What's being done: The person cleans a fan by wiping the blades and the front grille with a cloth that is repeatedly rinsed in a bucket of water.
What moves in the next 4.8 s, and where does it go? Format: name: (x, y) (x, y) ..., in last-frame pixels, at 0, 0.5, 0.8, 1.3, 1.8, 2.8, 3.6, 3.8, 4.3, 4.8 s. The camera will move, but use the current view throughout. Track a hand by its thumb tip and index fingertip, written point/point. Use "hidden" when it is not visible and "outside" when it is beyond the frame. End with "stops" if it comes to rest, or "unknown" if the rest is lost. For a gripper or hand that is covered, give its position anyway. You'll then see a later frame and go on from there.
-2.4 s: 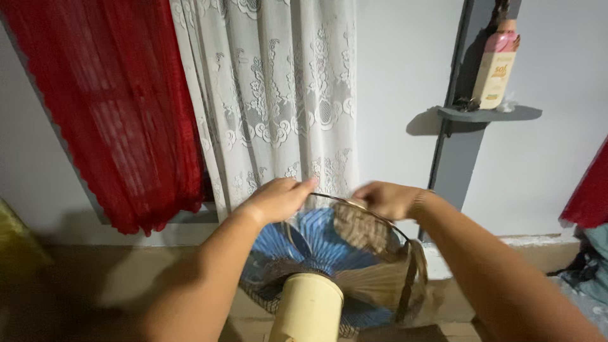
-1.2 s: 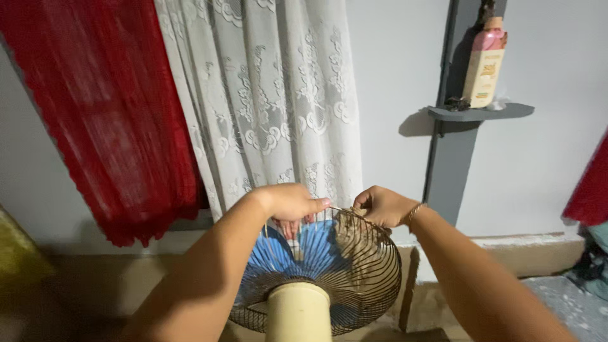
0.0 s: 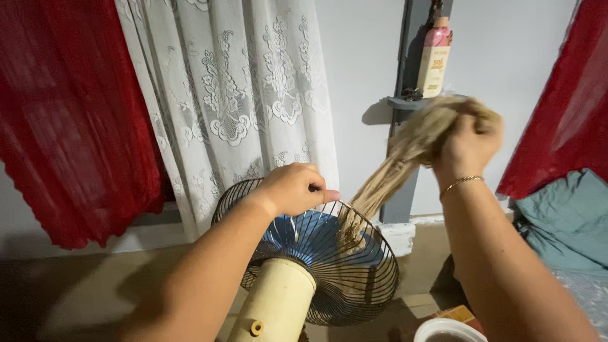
standing fan with blue blades: (299, 258) (266, 266) (257, 278) (270, 311) (282, 289) (291, 306) (288, 298) (283, 303) (300, 305) (311, 291)
beige cleaning cloth: (413, 152) (371, 205) (342, 214) (306, 174) (429, 217) (395, 248) (376, 242) (366, 261) (391, 232) (355, 316)
left hand: (337, 200)/(317, 197) (312, 195)/(296, 201) (285, 227)/(287, 224) (350, 340)/(347, 328) (369, 286)/(366, 275) (339, 297)/(350, 237) (300, 262)/(307, 255) (300, 307)/(311, 273) (316, 255)/(298, 259) (304, 244)/(282, 256)
right hand: (463, 114)/(470, 107) (396, 161)/(398, 157) (347, 224)/(350, 202) (351, 172)/(359, 138) (459, 204)/(467, 177) (400, 255)/(426, 233) (396, 260)/(399, 230) (391, 263)/(393, 239) (406, 240)/(425, 225) (369, 315)/(372, 293)

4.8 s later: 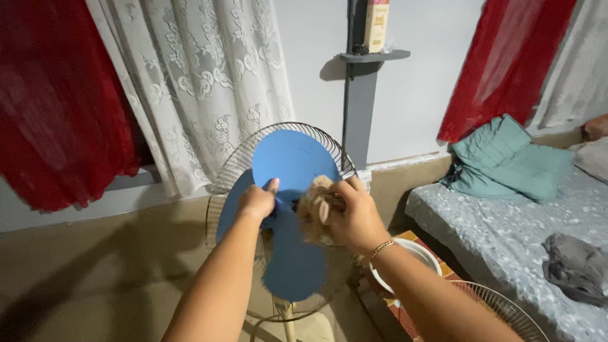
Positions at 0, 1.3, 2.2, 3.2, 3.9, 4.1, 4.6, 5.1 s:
standing fan with blue blades: (287, 219) (289, 212) (280, 209) (305, 212) (306, 213) (309, 214) (310, 215) (305, 213)
beige cleaning cloth: (320, 209) (71, 115) (152, 199) (215, 191) (206, 185) (195, 182) (214, 203) (195, 190)
left hand: (278, 181)/(260, 195) (257, 195)/(240, 165) (240, 185)/(245, 167) (250, 194)/(250, 204) (253, 190)/(250, 206) (256, 186)/(256, 198) (257, 202)/(250, 216) (257, 182)/(262, 189)
right hand: (330, 207)/(331, 192) (267, 150)/(270, 146) (257, 195)/(260, 184) (273, 233)/(274, 217) (272, 243)/(265, 214) (261, 235)/(258, 204) (262, 234)/(264, 227) (258, 238)/(254, 208)

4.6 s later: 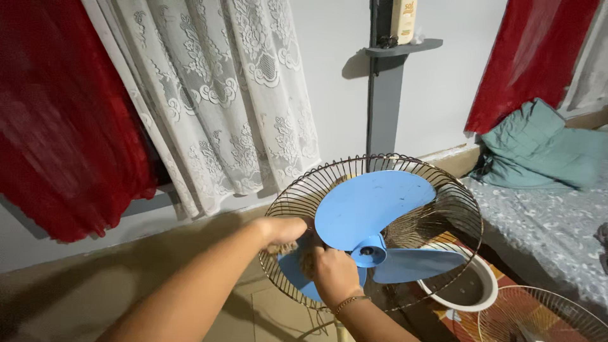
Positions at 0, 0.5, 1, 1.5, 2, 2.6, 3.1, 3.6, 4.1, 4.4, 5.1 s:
beige cleaning cloth: (306, 256) (307, 257) (339, 263) (339, 283) (355, 287) (375, 323) stops
left hand: (307, 226)/(301, 242) (310, 206)/(314, 212) (313, 206)/(317, 204) (308, 226)/(301, 234) (318, 180)/(331, 181) (323, 185)/(332, 193) (346, 184)/(336, 194) (346, 169)/(333, 205) (312, 199)/(308, 212) (307, 202)/(319, 203) (307, 187)/(334, 197)
right hand: (320, 263)/(320, 255) (321, 271)/(316, 238) (347, 259)/(382, 234) (349, 248)/(379, 226) (350, 248)/(377, 219) (349, 260)/(392, 211) (342, 224)/(378, 185) (331, 242)/(330, 205) (342, 270)/(356, 256) (347, 254)/(390, 227) (363, 263)/(372, 224)

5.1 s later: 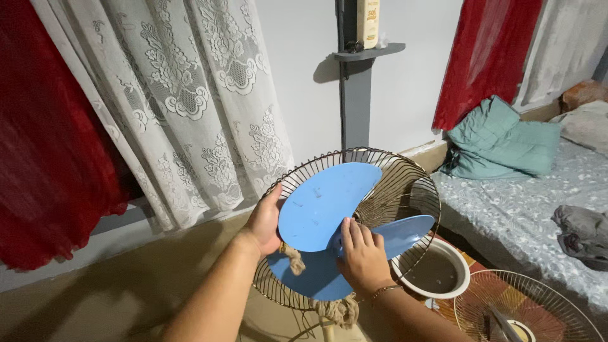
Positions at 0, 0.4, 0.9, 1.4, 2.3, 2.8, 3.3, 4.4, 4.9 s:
beige cleaning cloth: (336, 310) (336, 310) (336, 310) (336, 310) (303, 290) (324, 282) (333, 310) (401, 328) (427, 321)
left hand: (282, 188)/(309, 197) (283, 180)/(312, 197) (292, 186)/(310, 200) (288, 176)/(314, 195) (303, 270)/(307, 267) (315, 294)/(313, 277) (302, 278)/(299, 264) (343, 283)/(349, 275) outside
right hand: (341, 259)/(347, 220) (350, 255)/(335, 228) (327, 258)/(338, 212) (312, 257)/(339, 206) (311, 301)/(314, 277) (313, 303)/(310, 290) (348, 301)/(341, 286) (376, 320)/(366, 310) (398, 284)/(375, 287)

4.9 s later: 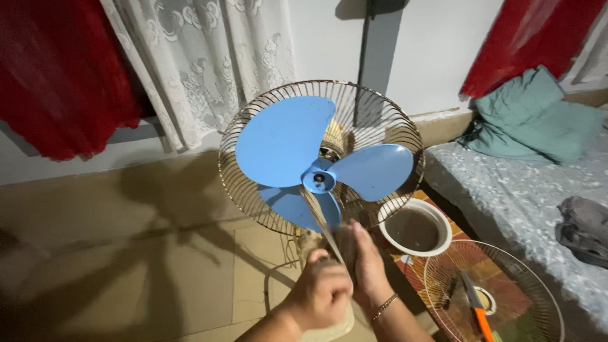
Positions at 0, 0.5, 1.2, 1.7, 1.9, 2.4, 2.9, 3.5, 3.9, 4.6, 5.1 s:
standing fan with blue blades: (321, 164) (319, 170) (316, 168) (322, 169) (314, 175) (311, 172) (312, 172) (310, 179) (313, 182) (305, 176) (312, 173)
beige cleaning cloth: (334, 245) (314, 256) (311, 231) (316, 250) (336, 202) (289, 205) (286, 202) (288, 122) (371, 157) (391, 219) (374, 169)
left hand: (342, 286)/(341, 292) (295, 207)/(296, 203) (327, 273)/(327, 274) (275, 224)/(281, 206) (265, 186)/(251, 159) (259, 185)/(233, 146) (260, 191)/(233, 154) (311, 182)/(309, 162) (318, 174)/(308, 173) (302, 176)/(294, 173) (299, 173)/(292, 172)
right hand: (354, 230)/(334, 230) (316, 264)/(310, 261) (345, 217)/(326, 218) (344, 242)/(338, 230) (352, 209)/(357, 188) (298, 217)/(294, 198) (304, 212)/(298, 198) (299, 166)/(283, 134) (379, 166)/(392, 138) (418, 208)/(420, 207) (366, 175)/(376, 172)

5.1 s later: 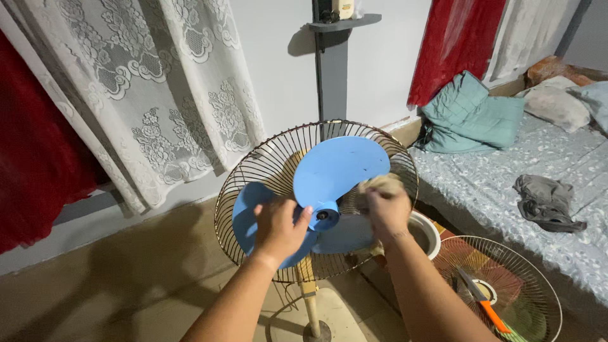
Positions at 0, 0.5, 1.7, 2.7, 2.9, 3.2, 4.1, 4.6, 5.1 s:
beige cleaning cloth: (380, 188) (369, 224) (406, 200) (358, 240) (351, 243) (339, 233) (342, 247) (328, 291) hidden
left hand: (309, 207)/(300, 208) (321, 209)/(310, 219) (300, 227)/(296, 231) (334, 224)/(323, 212) (332, 224)/(323, 200) (327, 222)/(328, 204) (324, 226)/(330, 212) (329, 217)/(330, 215) (323, 287)/(330, 273)
right hand: (369, 194)/(376, 189) (362, 214)/(369, 216) (438, 181)/(429, 184) (347, 231)/(347, 226) (348, 239)/(350, 240) (345, 227)/(339, 227) (333, 246)/(327, 249) (320, 249)/(306, 246) (324, 254)/(318, 253)

